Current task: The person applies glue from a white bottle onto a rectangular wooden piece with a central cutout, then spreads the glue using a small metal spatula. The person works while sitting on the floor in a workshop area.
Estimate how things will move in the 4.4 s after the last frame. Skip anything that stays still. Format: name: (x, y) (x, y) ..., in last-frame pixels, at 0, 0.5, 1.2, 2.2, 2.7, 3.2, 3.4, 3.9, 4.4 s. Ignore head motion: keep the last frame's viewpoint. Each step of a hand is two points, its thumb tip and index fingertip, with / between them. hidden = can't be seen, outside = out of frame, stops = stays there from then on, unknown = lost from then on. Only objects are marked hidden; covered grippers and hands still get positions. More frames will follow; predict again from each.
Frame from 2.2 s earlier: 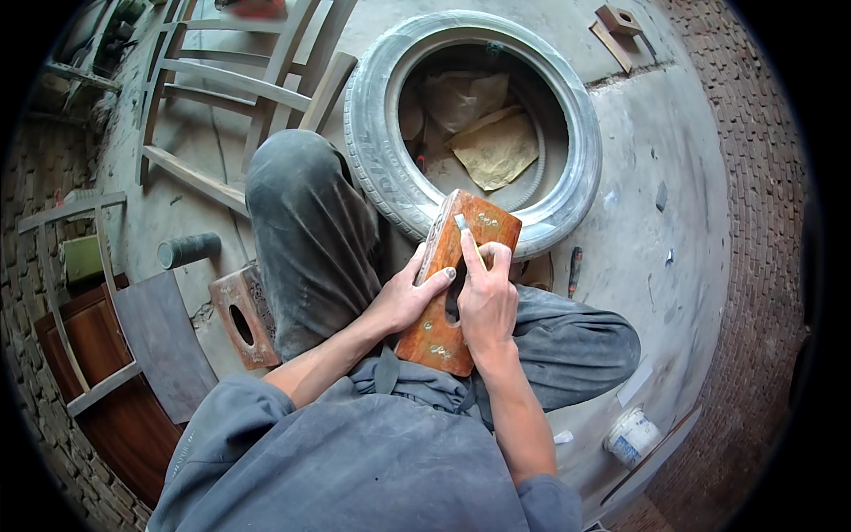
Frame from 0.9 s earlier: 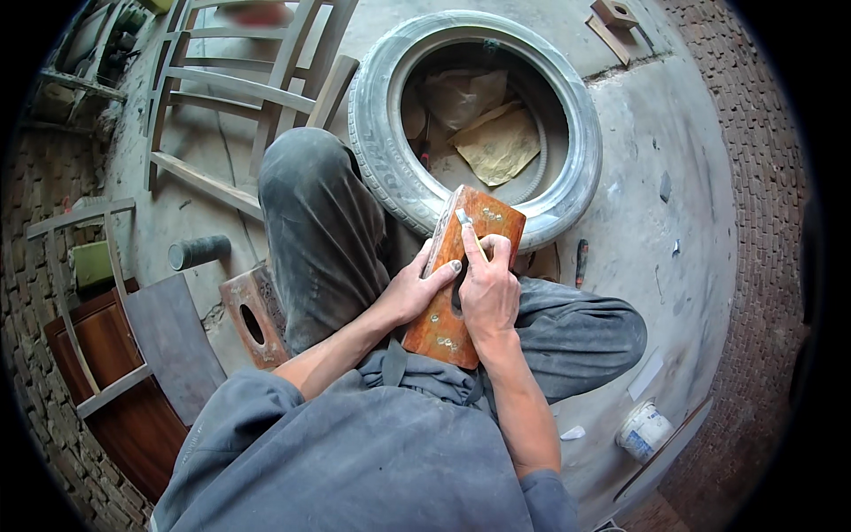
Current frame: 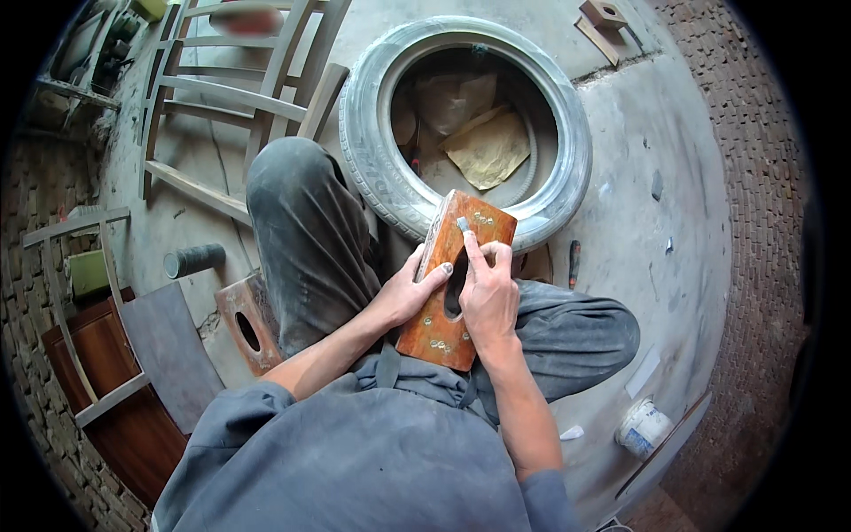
small metal spatula with yellow handle: (468, 237) (482, 228) (480, 223) (480, 223) (478, 232) (474, 235) (471, 216) (470, 232) (470, 218)
right hand: (472, 266)/(471, 234) (481, 255)/(481, 224) (479, 249)/(477, 215) (478, 245)/(476, 213) (477, 254)/(473, 219) (474, 261)/(470, 228) (471, 247)/(467, 212) (475, 262)/(470, 229) (472, 252)/(469, 216)

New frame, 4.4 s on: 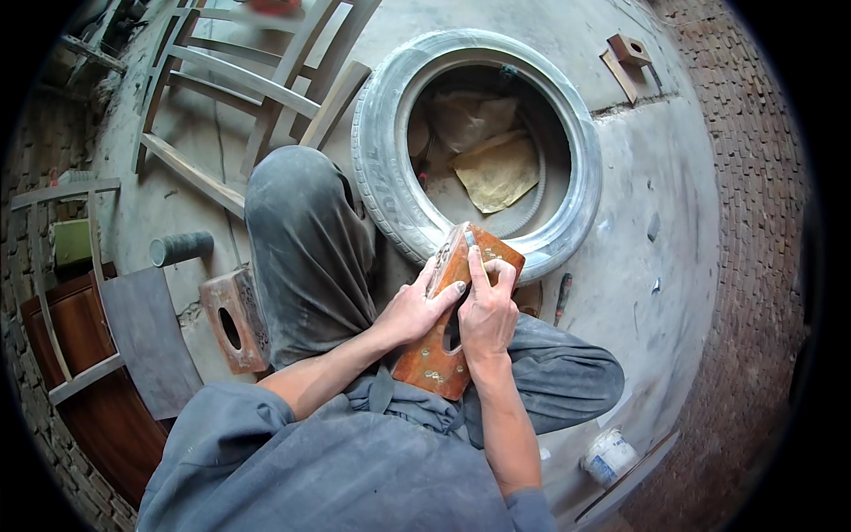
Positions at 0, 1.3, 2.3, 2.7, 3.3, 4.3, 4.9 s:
small metal spatula with yellow handle: (476, 251) (491, 251) (499, 251) (482, 247) (476, 218) (479, 245) (482, 263)
right hand: (474, 286)/(475, 250) (484, 278)/(487, 246) (492, 277)/(497, 244) (482, 278)/(480, 242) (479, 246)/(476, 217) (478, 277)/(476, 238) (482, 285)/(479, 250)

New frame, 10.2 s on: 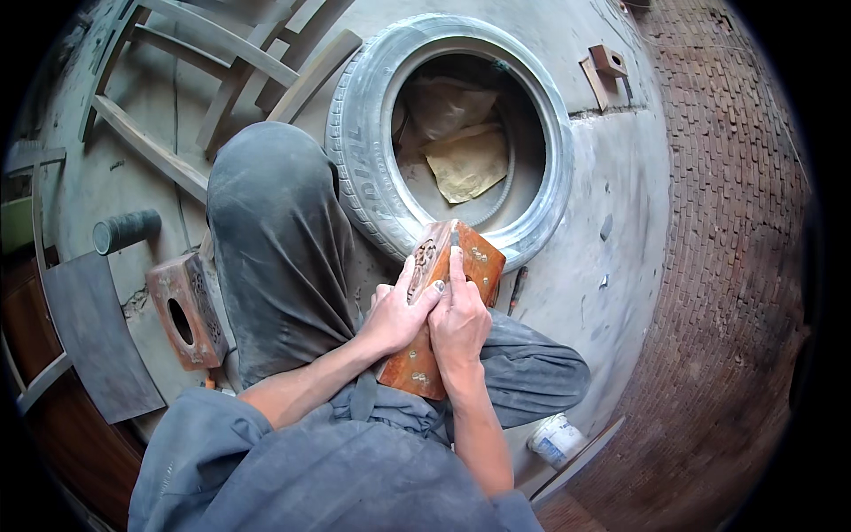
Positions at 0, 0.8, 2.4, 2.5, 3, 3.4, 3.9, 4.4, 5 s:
small metal spatula with yellow handle: (455, 249) (472, 255) (458, 248) (457, 241) (458, 250) (460, 243) (460, 233) (512, 247) (507, 234)
left hand: (433, 293)/(405, 261) (428, 287)/(402, 258) (430, 288)/(407, 258) (431, 288)/(406, 256) (429, 289)/(404, 259) (429, 289)/(403, 260) (430, 289)/(405, 259) (445, 310)/(410, 262) (449, 322)/(415, 264)
right hand: (450, 294)/(459, 255) (462, 287)/(473, 250) (447, 288)/(459, 247) (447, 284)/(459, 243) (453, 287)/(460, 250) (460, 281)/(463, 245) (454, 270)/(462, 232) (475, 259)/(495, 238) (489, 240)/(485, 253)

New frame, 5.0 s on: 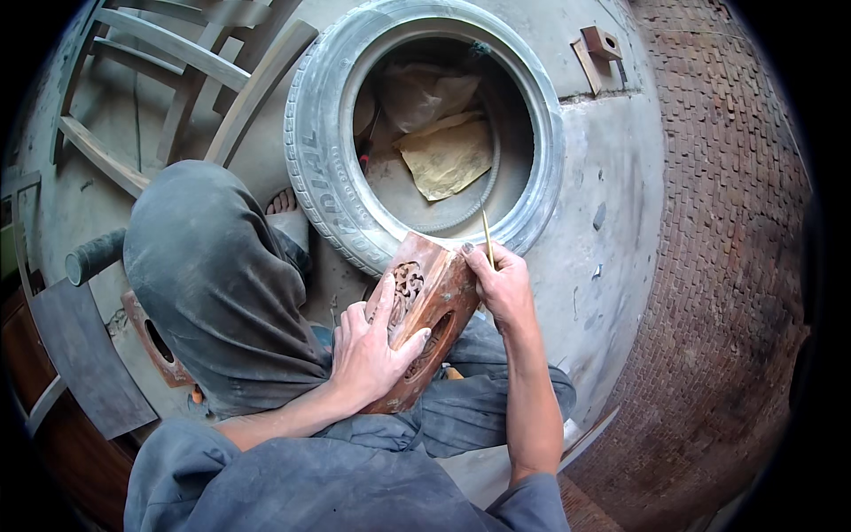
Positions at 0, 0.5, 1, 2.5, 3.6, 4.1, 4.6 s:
small metal spatula with yellow handle: (488, 241) (467, 240) (439, 266) (424, 251) (425, 251) (434, 236) (440, 261)
left hand: (424, 339)/(385, 278) (403, 309)/(375, 269) (400, 299)/(373, 262) stops
right hand: (466, 249)/(464, 262) (454, 241)/(466, 215) (438, 299)/(443, 261) (417, 292)/(425, 247) (415, 296)/(428, 248) (426, 268)/(437, 224) (436, 290)/(443, 252)

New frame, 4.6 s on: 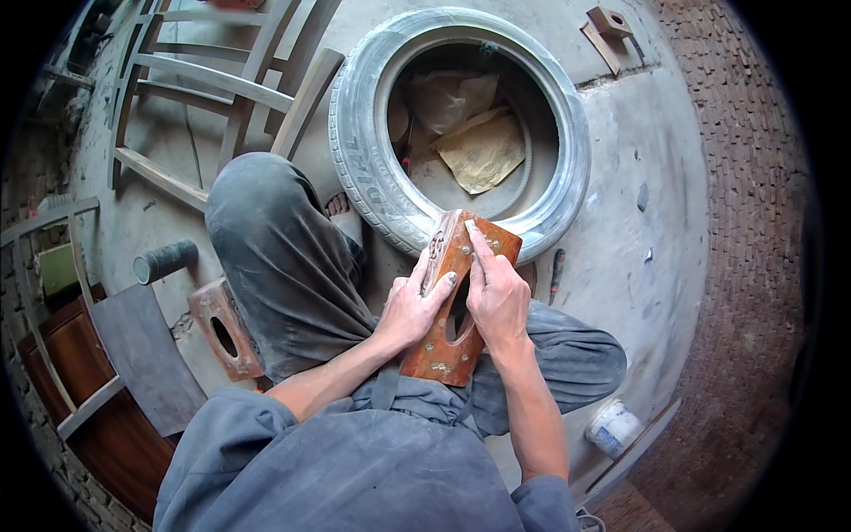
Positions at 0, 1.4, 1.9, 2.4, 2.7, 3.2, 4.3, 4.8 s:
orange-brown inlaid wooden tissue box: (455, 297) (448, 296) (447, 288) (427, 258) (431, 264) (432, 252) stops
small metal spatula with yellow handle: (475, 235) (471, 226) (521, 251) (509, 268) (501, 278) (516, 269) stops
left hand: (450, 279)/(424, 250) (445, 276)/(423, 246) (450, 252)/(437, 232) (456, 213)/(428, 217) (454, 261)/(459, 212) (439, 239)/(461, 219) (433, 234)/(454, 221) (437, 233)/(454, 222)
right hand: (474, 263)/(475, 226) (475, 249)/(474, 216) (505, 239)/(512, 238) (491, 255)/(502, 261) (490, 273)/(500, 272) (507, 298)/(522, 267) stops

